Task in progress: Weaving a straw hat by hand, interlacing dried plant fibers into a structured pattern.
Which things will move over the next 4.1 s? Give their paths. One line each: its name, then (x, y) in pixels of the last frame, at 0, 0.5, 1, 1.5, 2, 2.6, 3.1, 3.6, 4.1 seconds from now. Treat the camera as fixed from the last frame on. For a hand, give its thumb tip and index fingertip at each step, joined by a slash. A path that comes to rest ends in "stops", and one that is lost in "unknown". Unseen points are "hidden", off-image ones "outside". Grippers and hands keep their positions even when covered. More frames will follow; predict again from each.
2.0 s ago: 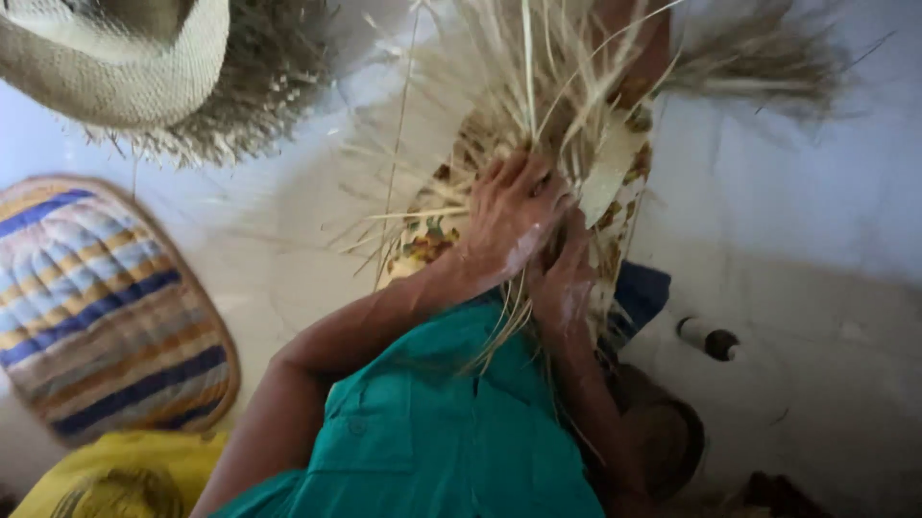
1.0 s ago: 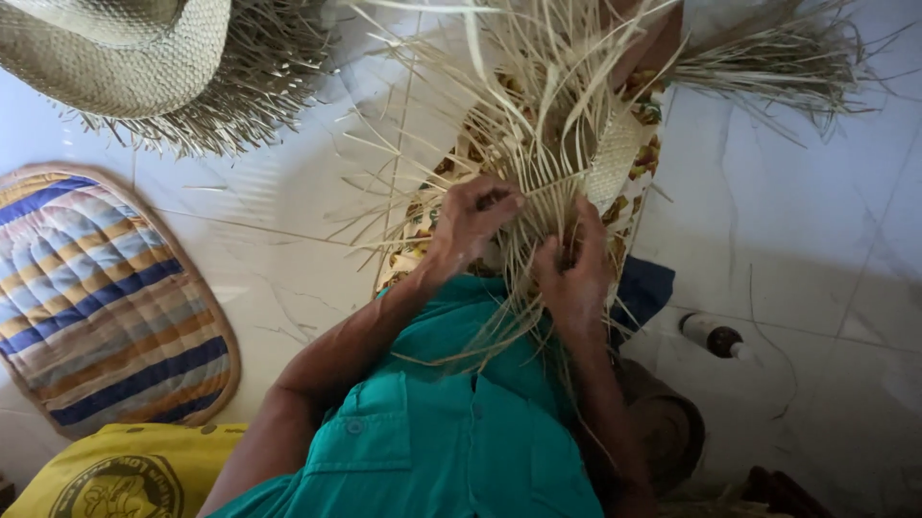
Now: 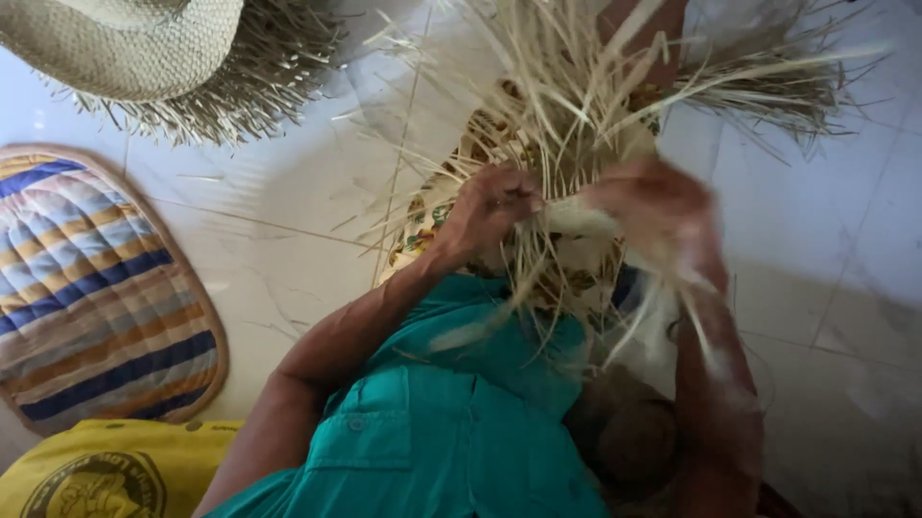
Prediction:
left hand: (542, 200)/(536, 194) (539, 199)/(540, 196) (545, 200)/(549, 200) (538, 199)/(542, 196) (545, 202)/(548, 195) (538, 209)/(544, 200) (552, 204)/(543, 219) (560, 210)/(566, 201) (556, 212)/(560, 206)
right hand: (606, 223)/(591, 201) (560, 200)/(559, 190) (539, 188)/(565, 193) (553, 210)/(545, 200) (559, 202)/(556, 187) (552, 191)/(557, 182) (563, 216)/(562, 214) (558, 200)/(566, 182) (573, 206)/(566, 196)

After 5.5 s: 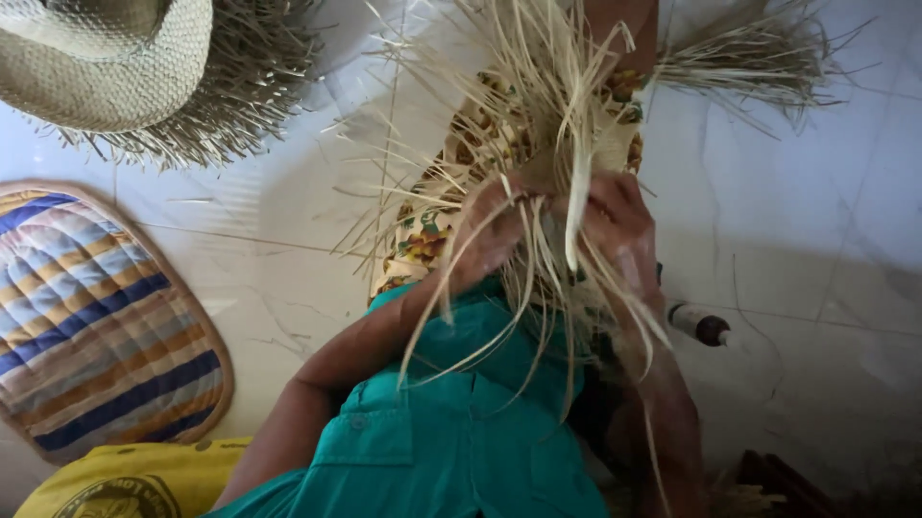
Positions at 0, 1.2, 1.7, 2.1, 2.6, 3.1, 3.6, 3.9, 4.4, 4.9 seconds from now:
partly woven straw hat with loose fibers: (562, 164) (562, 165) (561, 165) (559, 163) (566, 167) (561, 162) (566, 166) (565, 165) (557, 189) (560, 178)
left hand: (506, 221)/(539, 217) (551, 205)/(549, 208) (543, 213)/(547, 200) (548, 205)/(552, 195) (560, 219)/(566, 196) (547, 218)/(555, 188) (554, 218)/(564, 203) (548, 205)/(556, 188) (529, 119)/(540, 127) (521, 193)/(553, 179)
right hand: (556, 202)/(550, 190) (555, 220)/(548, 198) (557, 199)/(555, 184) (559, 216)/(553, 204) (566, 193)/(573, 176) (571, 191)/(567, 190) (576, 196)/(572, 192) (579, 218)/(562, 204) (552, 318)/(533, 299) (556, 270)/(556, 246)

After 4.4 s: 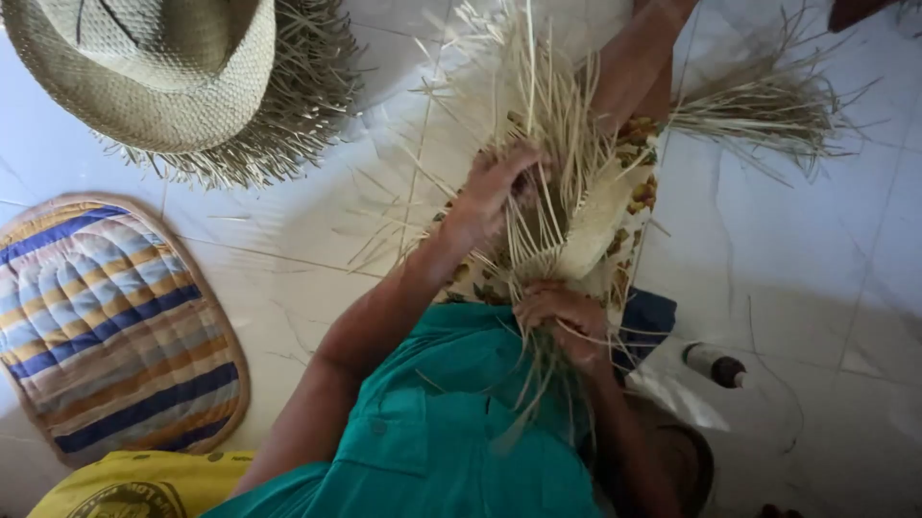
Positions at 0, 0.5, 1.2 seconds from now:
partly woven straw hat with loose fibers: (562, 213) (564, 204) (572, 189)
left hand: (537, 151)/(547, 160) (529, 214)/(558, 204) (575, 230)/(575, 225)
right hand: (555, 332)/(538, 314) (560, 291)/(560, 267) (585, 231)/(587, 213)

